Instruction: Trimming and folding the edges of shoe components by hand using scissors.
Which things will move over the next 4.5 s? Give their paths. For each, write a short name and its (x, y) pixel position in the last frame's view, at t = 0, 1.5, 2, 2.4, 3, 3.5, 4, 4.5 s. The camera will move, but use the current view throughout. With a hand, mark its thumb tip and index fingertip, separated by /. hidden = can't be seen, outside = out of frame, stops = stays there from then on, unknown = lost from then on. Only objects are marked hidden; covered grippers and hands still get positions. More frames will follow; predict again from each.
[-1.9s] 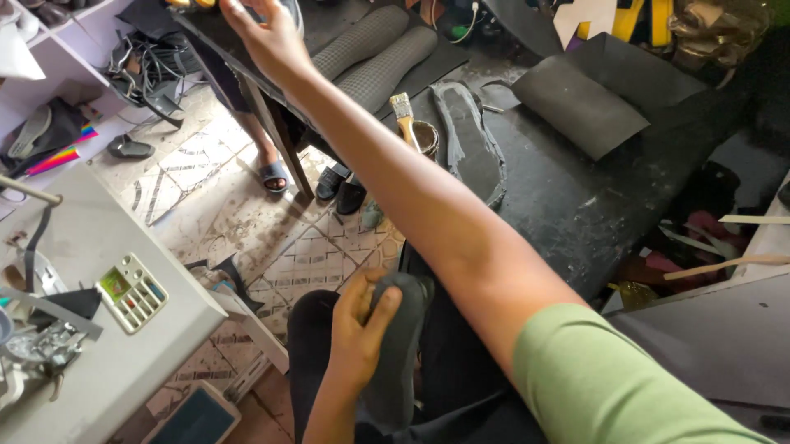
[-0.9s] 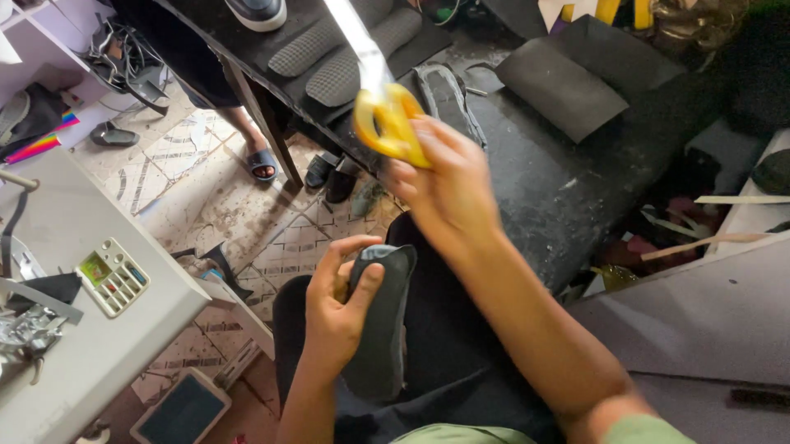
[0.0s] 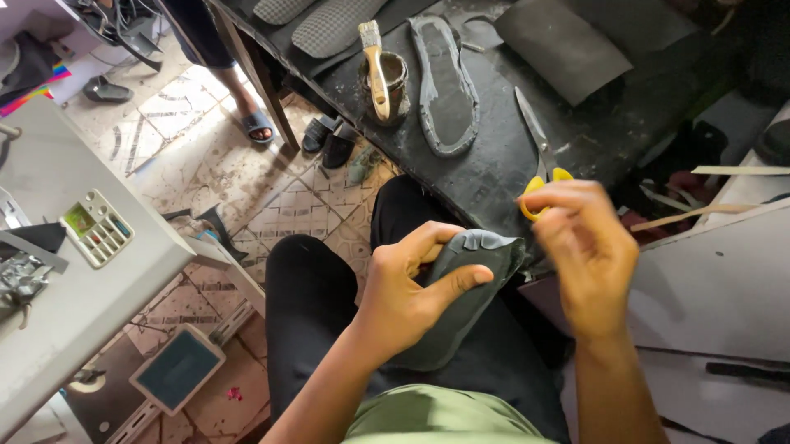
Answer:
grey fabric-covered shoe insole: (462, 300) (453, 305) (435, 264) (353, 237) (424, 281) (410, 293) (415, 308) (398, 302)
left hand: (487, 274)/(475, 243) (460, 310)/(454, 287) (436, 279)/(432, 248) (403, 272)/(425, 241) (423, 287)/(422, 239) (421, 299)/(426, 249) (407, 301)/(417, 262) (402, 306)/(407, 260)
right hand: (545, 213)/(541, 195) (496, 270)/(500, 268) (520, 262)/(514, 247) (476, 267)/(462, 265) (458, 271)/(469, 259) (447, 259)/(461, 256) (456, 257)/(456, 258) (434, 281)/(448, 262)

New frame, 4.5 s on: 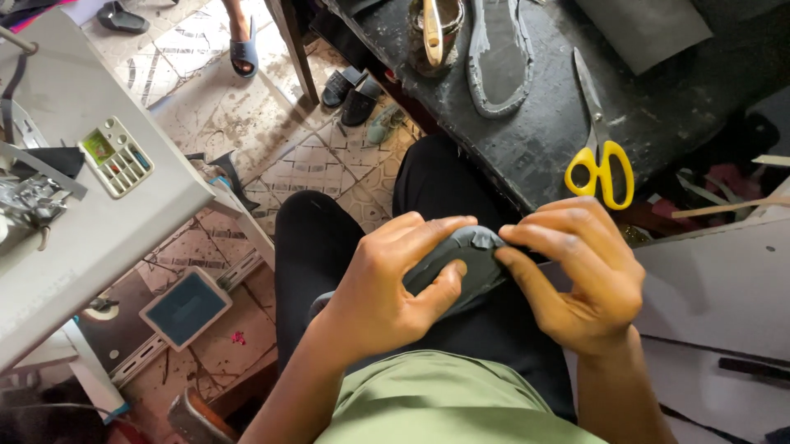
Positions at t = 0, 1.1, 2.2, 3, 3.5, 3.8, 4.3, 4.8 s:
grey fabric-covered shoe insole: (454, 265) (465, 298) (461, 310) (459, 319) (463, 321) (452, 315) (451, 324) (453, 323)
left hand: (458, 270)/(469, 221) (489, 263)/(473, 230) (491, 288)/(472, 228) (492, 306)/(476, 246) (490, 294)/(473, 241) (477, 287)/(454, 232) (484, 301)/(464, 237) (472, 288)/(458, 250)
right hand: (495, 246)/(517, 227) (529, 240)/(516, 240) (500, 266)/(502, 245) (493, 276)/(504, 263) (500, 266)/(501, 258) (510, 286)/(504, 252) (476, 270)/(478, 255) (493, 290)/(500, 248)

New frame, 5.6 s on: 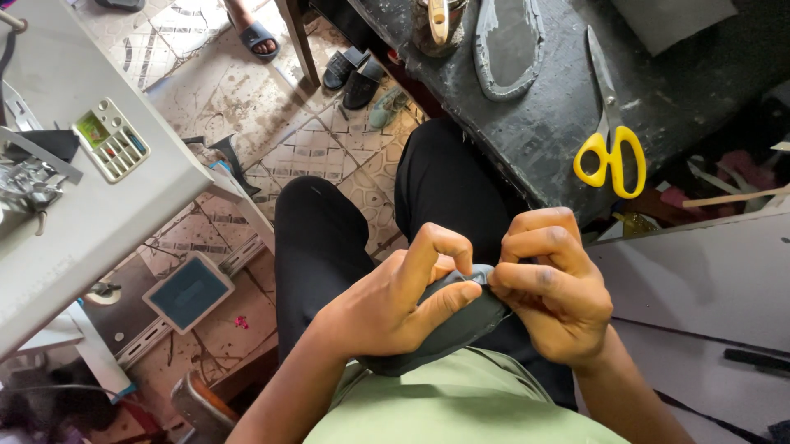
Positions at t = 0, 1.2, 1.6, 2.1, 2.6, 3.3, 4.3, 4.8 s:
grey fabric-covered shoe insole: (454, 324) (452, 308) (460, 312) (464, 313) (463, 316) (458, 314) (448, 322) (451, 323)
left hand: (473, 290)/(458, 258) (468, 269)/(460, 229) (479, 279)/(472, 247) (474, 285)/(467, 247) (471, 270)/(473, 255) (471, 288)/(459, 245) (472, 299)/(436, 243) (474, 294)/(431, 247)
right hand: (488, 289)/(495, 274) (485, 270)/(502, 231) (492, 264)/(497, 254) (503, 261)/(497, 255) (482, 263)/(492, 250) (495, 268)/(496, 253) (477, 291)/(488, 274) (487, 299)/(486, 277)

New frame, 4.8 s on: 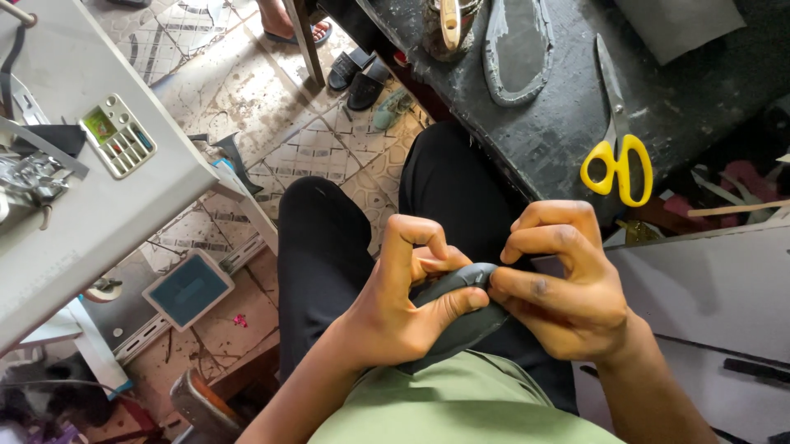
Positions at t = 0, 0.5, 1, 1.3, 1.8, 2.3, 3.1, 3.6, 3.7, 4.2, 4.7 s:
grey fabric-covered shoe insole: (459, 326) (471, 311) (475, 296) (475, 289) (468, 282) (452, 277) (447, 294) (452, 303) (450, 302) (443, 306) (449, 303)
left hand: (482, 297)/(441, 250) (491, 287)/(463, 241) (487, 280)/(480, 246) (480, 277)/(479, 251) (472, 264)/(465, 246) (466, 267)/(455, 245) (460, 287)/(458, 258) (467, 294)/(466, 266) (463, 296)/(466, 266) (461, 304)/(464, 275) (469, 308)/(477, 271)
right hand: (495, 302)/(495, 281) (577, 302)/(541, 261) (501, 272)/(512, 247) (502, 273)/(518, 251) (502, 250)/(516, 222) (484, 240)/(490, 234) (474, 271)/(477, 246) (484, 239)/(493, 243) (489, 240)/(496, 245) (491, 293)/(474, 266) (485, 257)/(494, 258)

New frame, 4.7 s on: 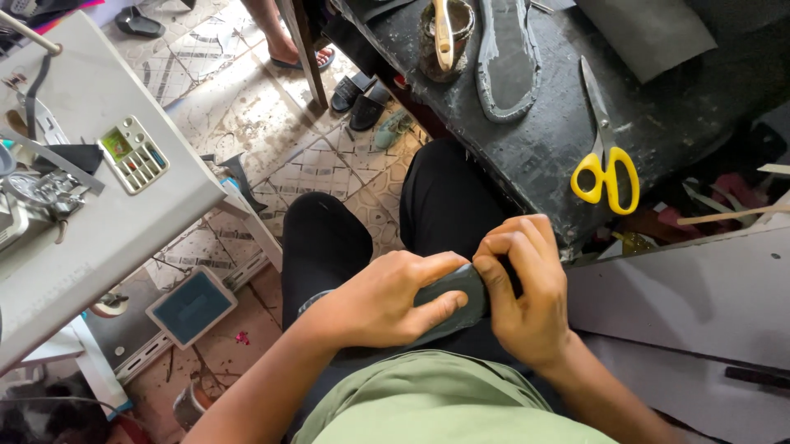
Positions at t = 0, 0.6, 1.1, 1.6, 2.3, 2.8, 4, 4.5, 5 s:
grey fabric-covered shoe insole: (442, 302) (434, 300) (433, 309) (429, 282) (455, 265) (465, 277) (430, 343) (445, 303) (439, 290)
yellow-handled scissors: (604, 132) (604, 132) (604, 132) (601, 134) (604, 173) (577, 195) (487, 225) (507, 219) (517, 218)
left hand: (461, 306)/(469, 272) (461, 287)/(453, 270) (459, 301)/(453, 281) (441, 248)/(420, 261) (453, 208)/(436, 234) (469, 219)/(465, 221) (479, 228)/(472, 226) (489, 251)/(473, 223) (459, 226)/(451, 232)
right hand: (475, 256)/(484, 258) (470, 269)/(476, 257) (478, 260)/(475, 268) (621, 166)/(635, 173) (617, 223)/(642, 204) (549, 260)/(544, 251) (474, 300)/(479, 279) (477, 280)/(480, 272) (488, 286)/(488, 269)

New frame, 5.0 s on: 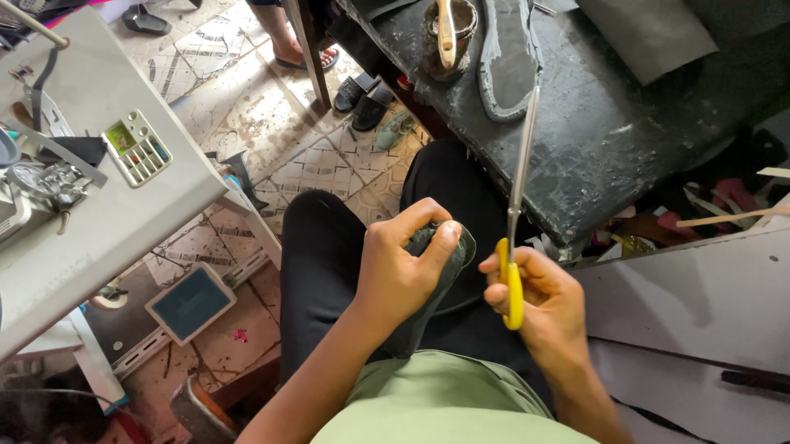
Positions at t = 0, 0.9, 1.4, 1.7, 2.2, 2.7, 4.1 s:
grey fabric-covered shoe insole: (434, 286) (442, 279) (445, 278) (451, 276) (446, 273) (450, 274) (454, 275)
yellow-handled scissors: (513, 216) (554, 244) (548, 267) (548, 268) (573, 247) (546, 263) (545, 260)
left hand: (455, 223)/(448, 229) (455, 222)/(452, 223) (455, 222)/(456, 221) (458, 221)/(461, 222) (456, 223)/(473, 220) (465, 230)/(462, 186) (467, 234)/(452, 172)
right hand: (485, 284)/(485, 267) (571, 324)/(588, 278) (573, 345)/(599, 312) (564, 347)/(588, 304) (619, 322)/(619, 298) (567, 332)/(588, 292) (556, 331)/(593, 302)

